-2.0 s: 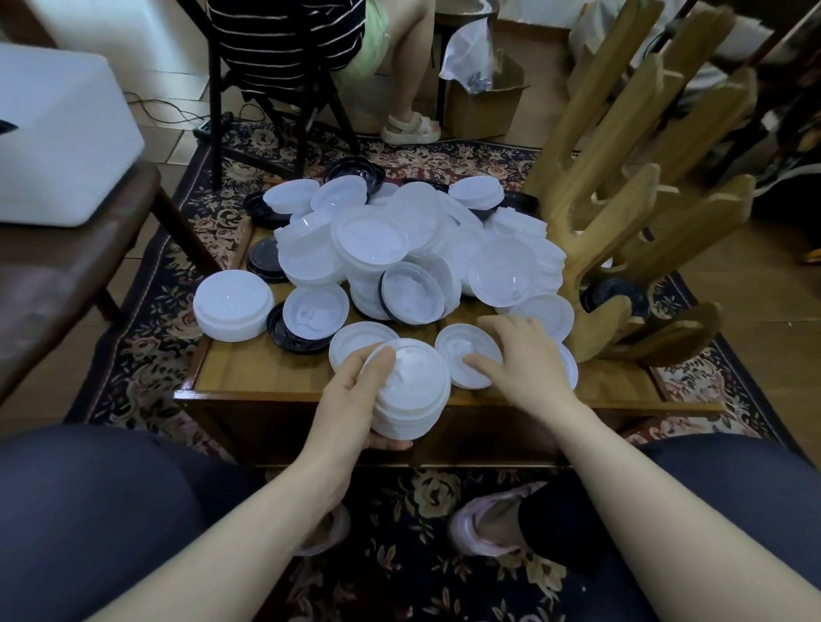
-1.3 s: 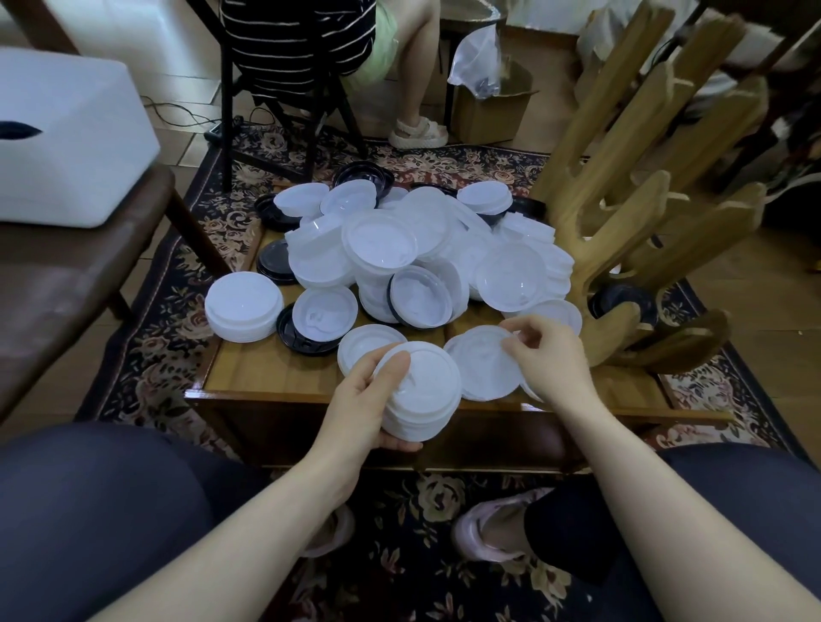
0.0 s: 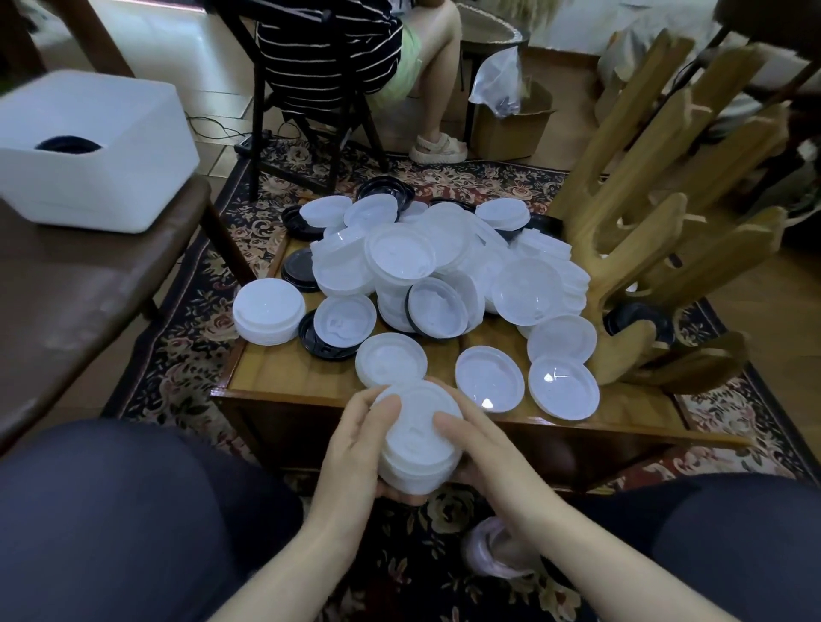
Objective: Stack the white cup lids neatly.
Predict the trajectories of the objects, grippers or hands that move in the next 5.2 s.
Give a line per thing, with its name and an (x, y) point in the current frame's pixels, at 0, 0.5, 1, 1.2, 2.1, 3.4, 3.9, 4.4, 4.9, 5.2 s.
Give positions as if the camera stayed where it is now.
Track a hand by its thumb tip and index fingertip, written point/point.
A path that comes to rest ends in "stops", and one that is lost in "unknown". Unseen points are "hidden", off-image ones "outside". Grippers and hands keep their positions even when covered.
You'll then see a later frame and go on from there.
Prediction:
stack of white cup lids: (418, 436) (365, 453) (357, 438) (354, 434) (367, 437) (360, 444) (368, 429) (353, 433) stops
white cup lid: (391, 362) (391, 362) (387, 360) (407, 330) (365, 422) (400, 421) (365, 419) hidden hidden hidden
white cup lid: hidden hidden hidden (381, 363) (381, 363) (381, 363) (381, 363) (395, 355) (397, 378) (380, 402)
left hand: (408, 395)/(407, 391) (355, 432)/(335, 412) (347, 415)/(321, 398) (341, 412)/(320, 395) (365, 410)/(342, 393) (342, 418)/(336, 393) (358, 421)/(343, 396) (340, 422)/(327, 400) (339, 418)/(326, 397) (328, 411)/(328, 393)
right hand: (428, 419)/(415, 380) (406, 390)/(403, 367) (407, 376)/(404, 377) (433, 338)/(428, 337) (385, 407)/(383, 391) (422, 379)/(409, 372) (406, 363)/(394, 364) (417, 355)/(412, 365) (424, 353)/(401, 356) (400, 372)/(395, 379)

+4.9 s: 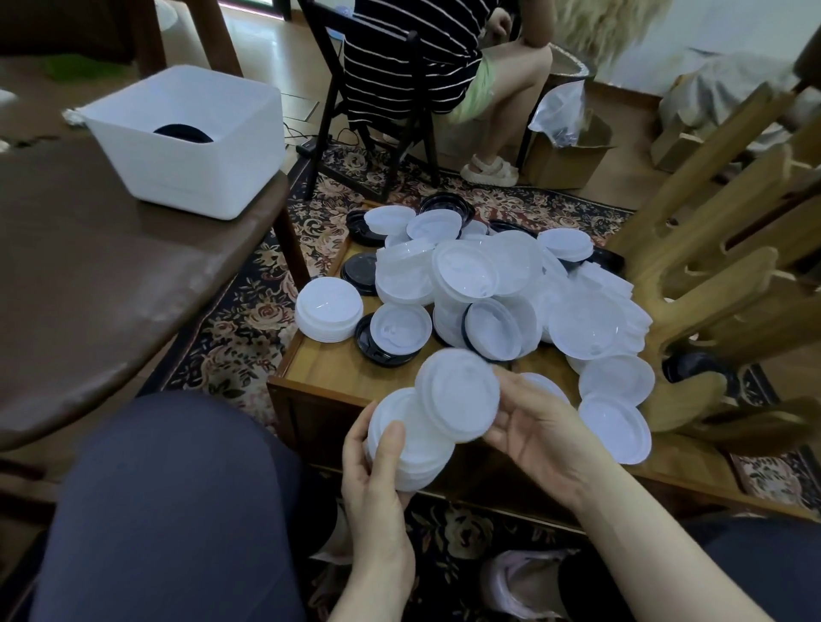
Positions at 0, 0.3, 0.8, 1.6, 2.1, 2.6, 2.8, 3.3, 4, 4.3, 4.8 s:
stack of white cup lids: (410, 440) (411, 444) (383, 403) (403, 406) (425, 421) (447, 386) (446, 388) (451, 386) (457, 389) (438, 335) (176, 223)
white cup lid: (458, 394) (440, 415) (378, 390) hidden hidden hidden hidden hidden hidden hidden hidden
white cup lid: (400, 327) (400, 327) (396, 327) (436, 332) (434, 397) (447, 369) hidden hidden hidden hidden hidden
left hand: (401, 425)/(384, 402) (394, 417)/(386, 398) (356, 382)/(346, 372) (376, 386)/(369, 373) (398, 393)/(406, 378) (434, 354)/(423, 339) (425, 359)/(410, 340) (419, 355)/(422, 341) (443, 371)/(429, 344) (418, 317)/(409, 284) (87, 173)/(75, 154)
right hand: (488, 374)/(461, 372) (462, 388)/(453, 395) (425, 359)/(409, 340) (468, 339)/(450, 335) (450, 384)/(447, 382) (469, 371)/(450, 358) (465, 371)/(453, 359) (464, 386)/(455, 359) (483, 385)/(471, 362) (467, 339)/(458, 310) (159, 195)/(188, 188)

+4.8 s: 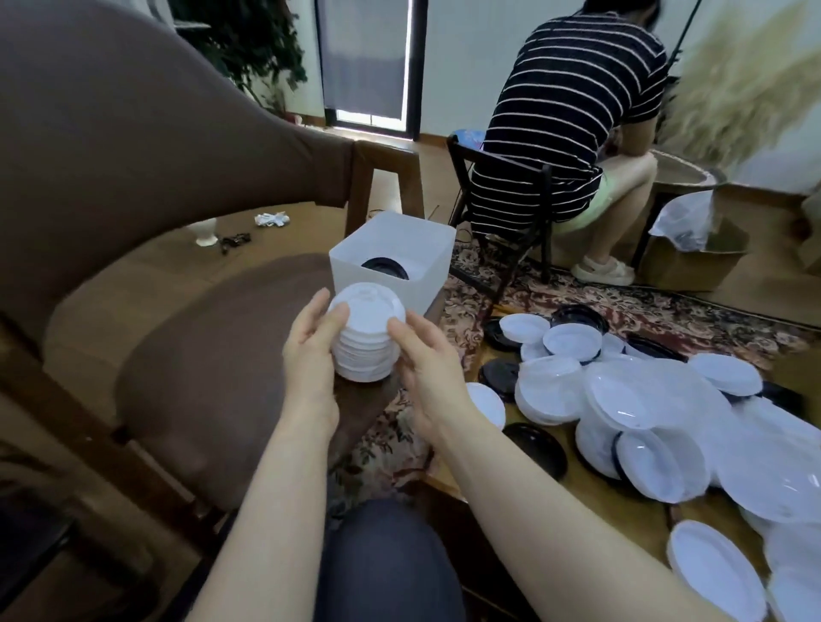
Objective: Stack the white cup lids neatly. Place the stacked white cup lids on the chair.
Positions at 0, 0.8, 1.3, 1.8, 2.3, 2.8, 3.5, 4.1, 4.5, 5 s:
stack of white cup lids: (367, 331) (339, 316) (367, 327) stops
short stack of glossy white cup lids: (625, 396) (625, 396) (625, 396) (619, 397) (667, 420) (678, 446) (629, 436) (617, 435) (630, 431) (634, 440)
translucent white cup lid: hidden hidden (673, 388) (673, 388) (673, 388) (673, 388) (661, 392) (667, 396) (681, 391) (677, 450)
left hand: (346, 308)/(333, 291) (361, 313)/(345, 276) (597, 403)/(589, 366) (587, 423)/(578, 394) (638, 407)/(634, 409) (664, 455)/(652, 435) (614, 406)/(617, 409) (607, 403)/(605, 408) (611, 402)/(615, 404) (626, 413)/(636, 415)
right hand: (384, 323)/(394, 312) (436, 415)/(433, 385) (659, 478)/(650, 449) (634, 434)/(634, 441) (700, 445)/(672, 439) (688, 446)/(672, 441) (707, 386)/(703, 384) (721, 390)/(717, 394) (723, 410)/(736, 381) (672, 479)/(666, 415)

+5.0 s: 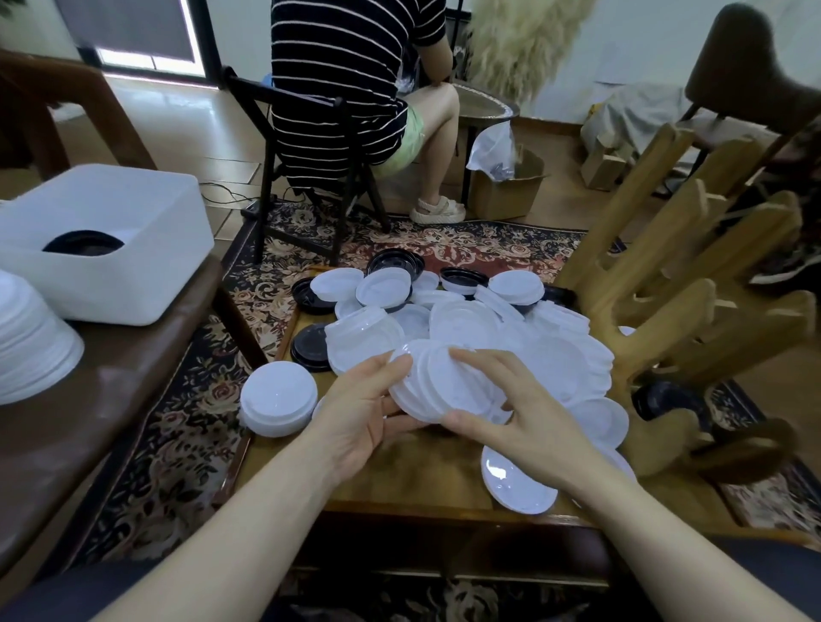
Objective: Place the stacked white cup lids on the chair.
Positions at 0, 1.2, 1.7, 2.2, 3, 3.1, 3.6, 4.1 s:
short stack of glossy white cup lids: (423, 382) (437, 403) (447, 404) (413, 385) (424, 390) (430, 396) (428, 400) (441, 413)
translucent white cup lid: (459, 381) (467, 391) (456, 401) (413, 378) hidden hidden hidden hidden
translucent white cup lid: (464, 324) (464, 324) (464, 324) (464, 324) (474, 325) (476, 325) (449, 384) (468, 404)
left hand: (412, 356)/(426, 354) (417, 356)/(442, 370) (419, 363)/(446, 374) (409, 376)/(393, 346) (415, 372)/(414, 345) (418, 374)/(422, 355) (430, 368)/(420, 350) (398, 342)/(441, 364)
right hand: (446, 418)/(447, 348) (455, 440)/(449, 344) (430, 447)/(442, 358) (490, 362)/(497, 333) (507, 300)/(507, 299) (511, 314)/(511, 295) (504, 408)/(453, 350) (464, 454)/(443, 358)

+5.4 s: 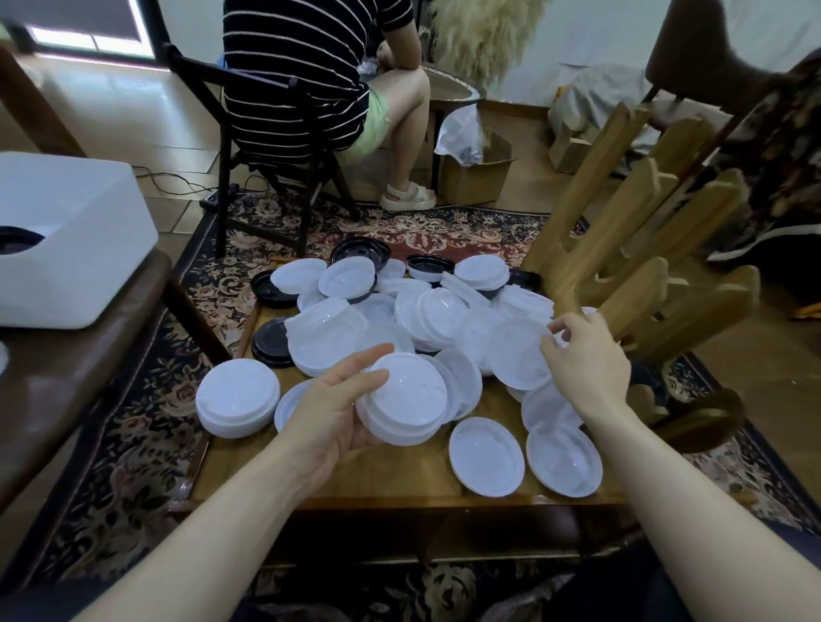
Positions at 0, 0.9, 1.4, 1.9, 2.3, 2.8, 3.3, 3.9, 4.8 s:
short stack of glossy white cup lids: (403, 399) (412, 407) (412, 391) (423, 411) (423, 405) (422, 399) (377, 377) (405, 405) (410, 410)
translucent white cup lid: (520, 353) (416, 382) (419, 383) (433, 403) (431, 398) (428, 393) (380, 369) hidden hidden
glossy white cup lid: (486, 457) (486, 457) (486, 457) (486, 457) (486, 457) (486, 457) (486, 456) (498, 388) (438, 391)
left hand: (389, 370)/(397, 345) (405, 380)/(406, 358) (426, 375)/(404, 340) (394, 350)/(425, 361) (407, 380)/(418, 351) (410, 389)/(414, 344) (360, 362)/(359, 329) (391, 381)/(395, 351) (396, 366)/(402, 354)
right hand: (550, 330)/(552, 327) (433, 397)/(415, 354) (401, 430)/(411, 326) (449, 446)/(411, 358) (432, 443)/(406, 353) (424, 444)/(413, 347) (473, 495)/(474, 405) (486, 419)/(495, 333) (424, 436)/(426, 348)

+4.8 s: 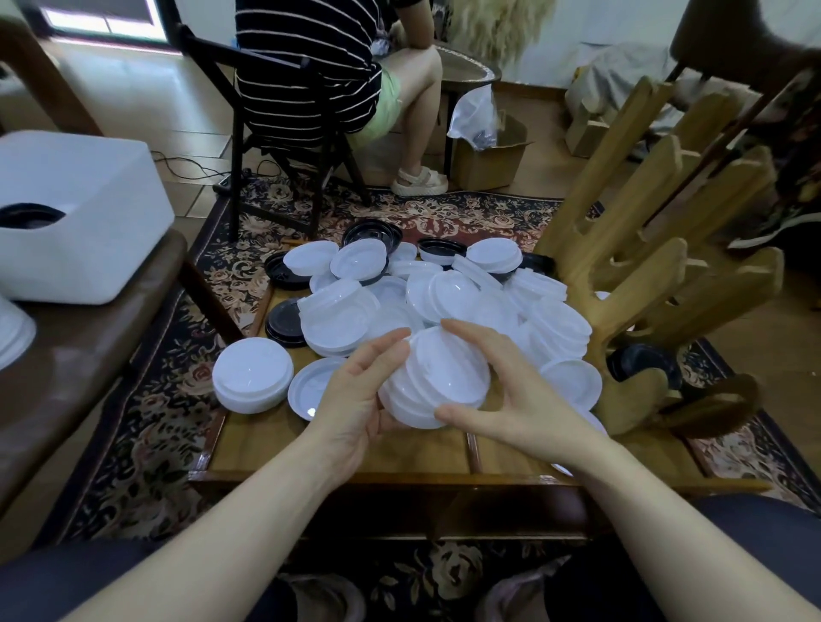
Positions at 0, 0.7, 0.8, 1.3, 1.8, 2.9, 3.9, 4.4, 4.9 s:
short stack of glossy white cup lids: (421, 387) (434, 385) (431, 379) (424, 383) (429, 386) (433, 395) (445, 382) (394, 355) (403, 378)
glossy white cup lid: (580, 439) (580, 439) (580, 439) (569, 433) (542, 397) (463, 357) (457, 374) (396, 345) hidden
translucent white cup lid: (471, 361) (471, 361) (471, 361) (471, 361) (471, 361) hidden hidden (473, 363) (501, 375)
left hand: (407, 344)/(413, 333) (431, 373)/(423, 335) (428, 369)/(418, 330) (410, 367)/(411, 332) (418, 372)/(418, 336) (403, 338)/(433, 342) (432, 374)/(434, 329) (383, 338)/(371, 305) (397, 356)/(387, 326)
right hand: (434, 412)/(437, 327) (446, 388)/(453, 332) (497, 366)/(503, 329) (539, 469)/(551, 448) (557, 387)/(558, 388) (503, 367)/(478, 347) (467, 379)/(464, 358) (504, 397)/(487, 391) (517, 380)/(517, 376)

